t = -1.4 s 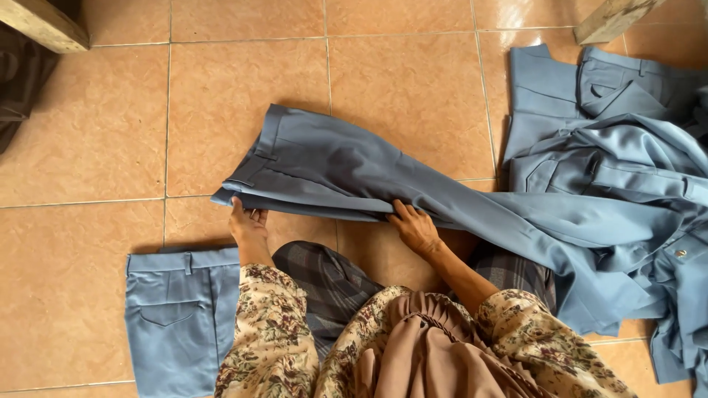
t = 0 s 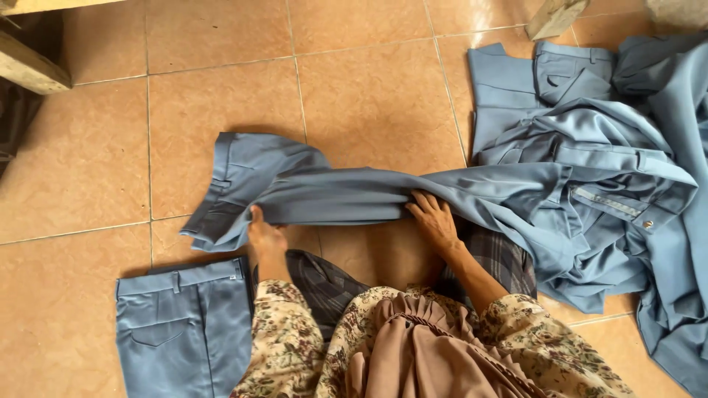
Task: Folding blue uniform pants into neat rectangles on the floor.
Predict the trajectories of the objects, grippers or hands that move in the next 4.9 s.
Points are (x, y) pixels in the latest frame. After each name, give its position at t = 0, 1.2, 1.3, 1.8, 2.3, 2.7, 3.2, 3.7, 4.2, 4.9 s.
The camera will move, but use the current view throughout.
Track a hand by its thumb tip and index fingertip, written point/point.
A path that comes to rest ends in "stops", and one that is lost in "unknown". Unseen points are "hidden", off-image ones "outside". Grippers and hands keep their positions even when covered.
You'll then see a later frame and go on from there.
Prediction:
blue uniform pants: (360, 196) (299, 198) (304, 194) (285, 199) (286, 195) (284, 189) (288, 190) (286, 194) (286, 192) (334, 197)
left hand: (250, 202)/(253, 212) (273, 207)/(280, 219) (264, 211)/(276, 210) (258, 213)/(268, 218) (329, 218)/(332, 238) (301, 192)/(317, 192) (307, 212)/(295, 214) (315, 220)/(298, 224) (333, 215)/(332, 228) (364, 243)/(376, 213)
right hand: (419, 216)/(407, 204) (477, 153)/(475, 150) (485, 128)/(486, 127) (435, 204)/(458, 198) (436, 189)/(460, 186) (416, 137)/(418, 131) (430, 185)/(435, 174) (439, 212)/(449, 201) (426, 207)/(447, 203) (519, 169)/(513, 167)

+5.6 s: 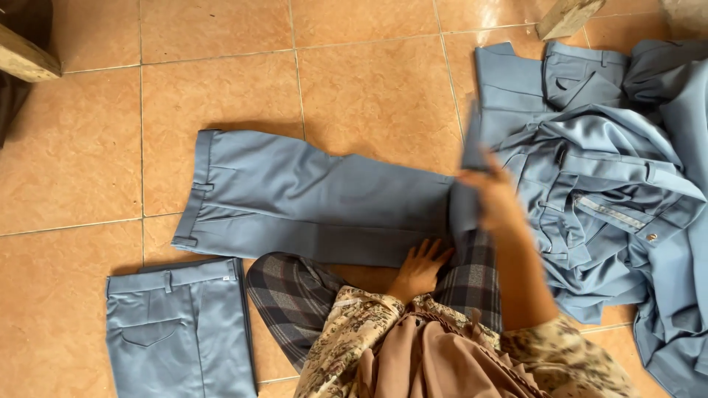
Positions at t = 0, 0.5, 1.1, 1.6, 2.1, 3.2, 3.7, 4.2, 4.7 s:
blue uniform pants: (348, 205) (320, 203) (292, 201) (283, 195) (281, 194) (291, 193) (363, 194) (359, 209) (371, 203)
left hand: (434, 275)/(455, 249) (386, 242)/(390, 235) (299, 229)/(287, 212) (414, 195)/(416, 197) (410, 193)/(409, 194) (317, 213)/(302, 196) (379, 240)/(378, 209) (424, 284)/(416, 268) (314, 227)/(298, 210)
right hand: (462, 178)/(479, 150) (443, 201)/(451, 187) (419, 220)/(433, 202) (398, 238)/(401, 236) (391, 241)/(399, 243) (399, 216)/(401, 210) (448, 174)/(454, 148) (366, 206)/(372, 184) (421, 241)/(434, 218)

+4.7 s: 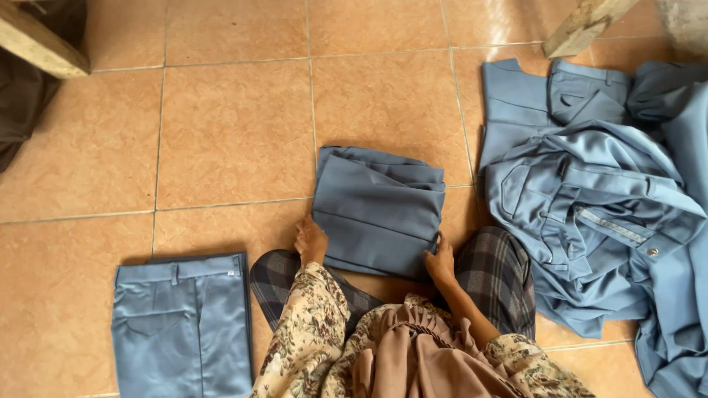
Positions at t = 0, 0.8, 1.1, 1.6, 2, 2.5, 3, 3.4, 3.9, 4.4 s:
blue uniform pants: (378, 212) (368, 215) (367, 214) (367, 213) (371, 212) (366, 211) (362, 210) (357, 210) stops
left hand: (321, 232)/(307, 214) (410, 201)/(413, 204) (400, 215)/(401, 213) (401, 212)/(402, 214) (405, 178)/(402, 180) (419, 181)/(415, 185) (397, 192)/(393, 192) (391, 208)/(382, 205) (382, 216)/(372, 215) (385, 196)/(378, 194)
right hand: (426, 253)/(440, 231) (418, 257)/(430, 237) (416, 256)/(426, 237) (416, 256)/(425, 239) (417, 256)/(426, 238) (413, 256)/(415, 247) (415, 259)/(413, 244) (413, 258)/(406, 236) stops

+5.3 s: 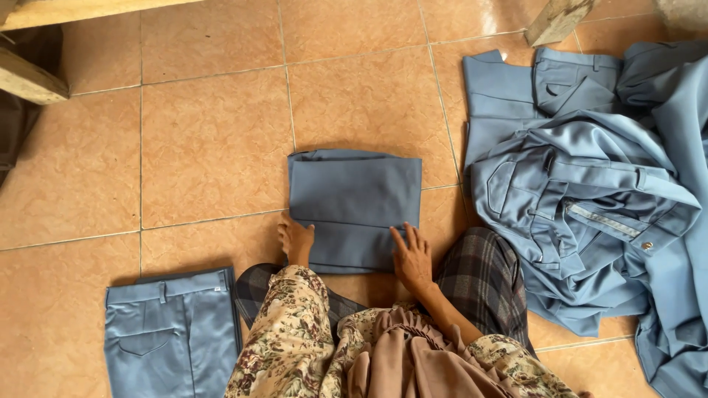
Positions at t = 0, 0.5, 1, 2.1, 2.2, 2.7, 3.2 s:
blue uniform pants: (354, 210) (361, 208) (324, 203) (332, 236) (296, 245) (141, 360) (151, 364)
left hand: (311, 224)/(282, 213) (332, 215)/(312, 218) (333, 179)/(322, 159) (304, 255)/(288, 252) (261, 274)/(249, 272) outside outside
right hand: (395, 251)/(391, 228) (387, 271)/(392, 229) (381, 248)/(380, 241) (378, 191)/(384, 191) (341, 179)/(347, 176) (184, 279)/(196, 257) (209, 276)/(203, 251)

